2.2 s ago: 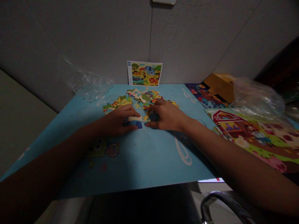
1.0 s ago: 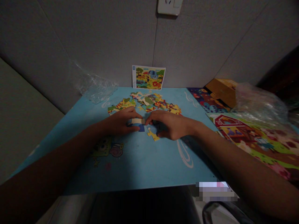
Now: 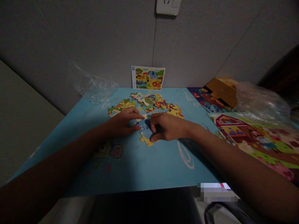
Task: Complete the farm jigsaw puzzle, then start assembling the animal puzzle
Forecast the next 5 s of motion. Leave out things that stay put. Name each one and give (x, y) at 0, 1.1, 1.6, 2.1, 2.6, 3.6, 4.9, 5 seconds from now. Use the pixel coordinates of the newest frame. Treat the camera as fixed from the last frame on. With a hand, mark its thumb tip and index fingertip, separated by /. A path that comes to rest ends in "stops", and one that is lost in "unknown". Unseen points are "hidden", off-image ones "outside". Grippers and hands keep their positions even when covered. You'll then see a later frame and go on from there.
left hand: (140, 128)/(145, 120) (140, 130)/(147, 128) (140, 131)/(146, 128) (138, 129)/(146, 128) (137, 129)/(145, 125) (140, 128)/(145, 123) stops
right hand: (153, 141)/(155, 133) (150, 141)/(151, 130) (154, 144)/(151, 129) (155, 144)/(150, 128) (156, 141)/(147, 131) (157, 131)/(153, 131) (158, 127)/(155, 127) (157, 125)/(153, 123)

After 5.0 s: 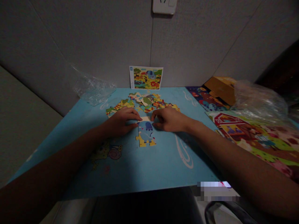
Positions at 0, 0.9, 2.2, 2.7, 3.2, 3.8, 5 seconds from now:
left hand: (138, 125)/(142, 122) (137, 124)/(137, 121) (137, 125)/(136, 124) (137, 125)/(136, 124) (137, 125)/(136, 125) (139, 122)/(139, 121) (146, 121)/(145, 98)
right hand: (156, 125)/(152, 123) (157, 124)/(153, 123) (157, 124)/(153, 123) (156, 124)/(153, 123) (157, 124)/(153, 123) (156, 124)/(153, 124) (158, 103)/(159, 102)

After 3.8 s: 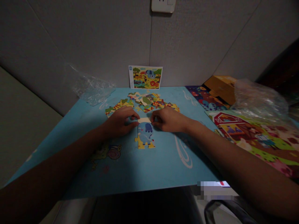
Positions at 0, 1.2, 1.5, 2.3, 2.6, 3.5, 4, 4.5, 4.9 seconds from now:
green and cream treetop puzzle piece: (146, 100) (146, 100) (146, 100) (146, 100) (146, 101) (143, 110) (142, 109) (127, 98) (130, 103)
left hand: (138, 122)/(139, 121) (146, 121)/(144, 98) (147, 118)/(142, 88) (137, 103)/(136, 101) (134, 105)/(129, 99) (144, 116)/(142, 103) (139, 108)/(138, 103) (123, 97)/(121, 94) (134, 105)/(136, 102)
right hand: (156, 124)/(153, 124) (158, 103)/(159, 102) (167, 93)/(165, 95) (149, 111)/(148, 108) (150, 112)/(148, 103) (150, 114)/(145, 107) (151, 111)/(148, 101) (150, 113)/(147, 110) (151, 112)/(146, 109)

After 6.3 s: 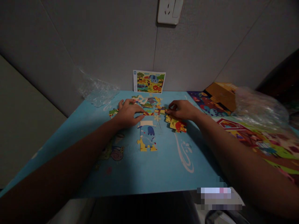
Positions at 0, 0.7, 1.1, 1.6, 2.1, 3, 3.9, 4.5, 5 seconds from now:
yellow and red lion puzzle piece: (178, 126) (176, 126) (171, 111) (155, 113) (151, 106) (151, 109) hidden hidden hidden
left hand: (143, 117)/(145, 114) (143, 117)/(145, 114) (150, 119)/(150, 107) (148, 115)/(146, 113) (144, 109)/(142, 106) (144, 112)/(147, 104) (144, 114)/(143, 111) (145, 119)/(146, 115) (138, 110)/(135, 100)
right hand: (168, 111)/(169, 108) (171, 125)/(173, 117) (163, 110)/(172, 104) (157, 113)/(159, 112) (167, 117)/(170, 109) (163, 110)/(164, 106) (176, 104)/(178, 99) (159, 113)/(157, 105) (154, 117)/(149, 112)

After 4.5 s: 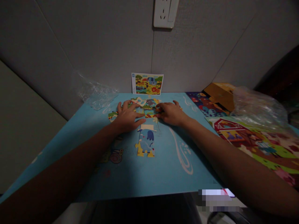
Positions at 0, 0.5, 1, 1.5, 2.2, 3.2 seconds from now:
green and cream treetop puzzle piece: hidden (132, 109) (131, 107) (130, 99) (160, 100) (154, 107)
left hand: (144, 121)/(145, 117) (137, 112)/(133, 102) (135, 111)/(129, 102) (132, 105)/(128, 95) (146, 115)/(143, 99) (150, 122)/(149, 102)
right hand: (158, 115)/(156, 107) (153, 119)/(147, 114) (153, 118)/(150, 114) (153, 117)/(150, 111) (155, 102)/(160, 102) (149, 107)/(151, 110)

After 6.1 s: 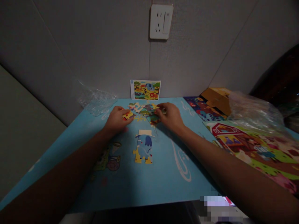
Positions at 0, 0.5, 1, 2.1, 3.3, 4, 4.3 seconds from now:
orange tiger-striped puzzle piece: (127, 115) (144, 116) (154, 110) (159, 111) hidden hidden hidden
green bush puzzle piece: hidden hidden (131, 122) (131, 122) (145, 119) (156, 115) (153, 117)
left hand: (133, 117)/(130, 111) (142, 121)/(142, 109) (123, 108)/(126, 106) (117, 114)/(113, 112) (137, 117)/(136, 115) (129, 120)/(123, 115) (129, 120)/(128, 115)
right hand: (156, 110)/(156, 108) (143, 119)/(144, 116) (156, 108)/(156, 108) (163, 105)/(163, 104) (146, 117)/(149, 121) (154, 114)/(154, 111) (148, 120)/(146, 115)

